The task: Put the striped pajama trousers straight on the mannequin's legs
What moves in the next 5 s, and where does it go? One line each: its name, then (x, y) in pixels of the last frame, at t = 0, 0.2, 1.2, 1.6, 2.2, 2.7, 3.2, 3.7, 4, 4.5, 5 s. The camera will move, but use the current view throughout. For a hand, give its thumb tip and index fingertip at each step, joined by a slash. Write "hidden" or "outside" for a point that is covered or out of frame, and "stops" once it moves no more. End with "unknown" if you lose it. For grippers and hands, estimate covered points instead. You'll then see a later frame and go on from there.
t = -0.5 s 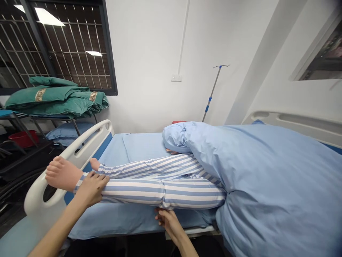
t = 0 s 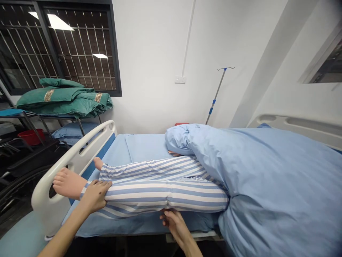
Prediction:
blue and white striped pajama trousers: (167, 191) (168, 188) (168, 188) (170, 192) (172, 191) (175, 184) (173, 184) (168, 188) (167, 189) (162, 190) (161, 188)
mannequin leg with bare foot: (71, 184) (82, 189) (95, 200) (59, 184) (67, 183) (107, 195) (111, 198) (90, 189) (75, 184) (76, 186) (75, 171)
left hand: (102, 197)/(112, 186) (111, 200)/(119, 186) (124, 207)/(129, 194) (98, 199)/(110, 188) (103, 196)/(113, 186) (134, 203)/(138, 190) (136, 205)/(139, 192) (119, 200)/(126, 187) (104, 197)/(112, 186) (101, 199)/(110, 189) (101, 185)/(110, 179)
right hand: (165, 211)/(164, 209) (173, 208)/(171, 205) (178, 209)/(176, 208) (168, 213)/(167, 212) (173, 211)/(173, 210) (186, 201)/(182, 198) (183, 201)/(179, 200) (176, 205)/(173, 204) (165, 207)/(164, 207) (160, 209)/(159, 208) (157, 206)/(157, 207)

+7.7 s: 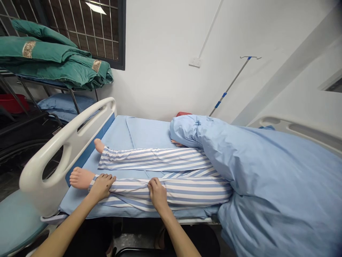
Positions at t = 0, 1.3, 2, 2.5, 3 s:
blue and white striped pajama trousers: (165, 186) (169, 186) (162, 182) (160, 182) (161, 179)
left hand: (107, 188)/(115, 180) (99, 193)/(97, 193) (87, 192)/(83, 199) (88, 194)/(85, 199) (87, 207)/(81, 207)
right hand: (151, 184)/(149, 185) (155, 187)/(154, 179) (107, 175)/(107, 178) (108, 174)/(107, 173) (156, 177)/(153, 176)

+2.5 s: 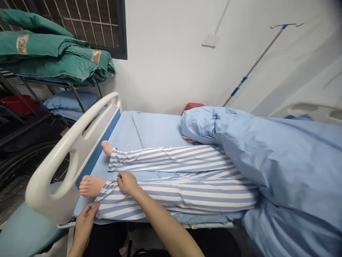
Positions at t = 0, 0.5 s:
left hand: (100, 203)/(98, 206) (101, 216)/(95, 216)
right hand: (119, 179)/(118, 177) (171, 183)/(168, 181)

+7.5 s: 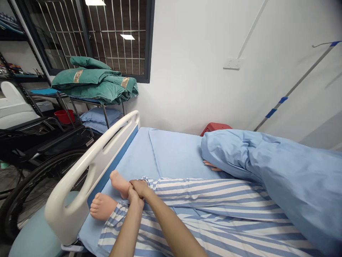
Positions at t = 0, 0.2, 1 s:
left hand: (98, 195)/(101, 203) (129, 184)/(130, 187) unknown

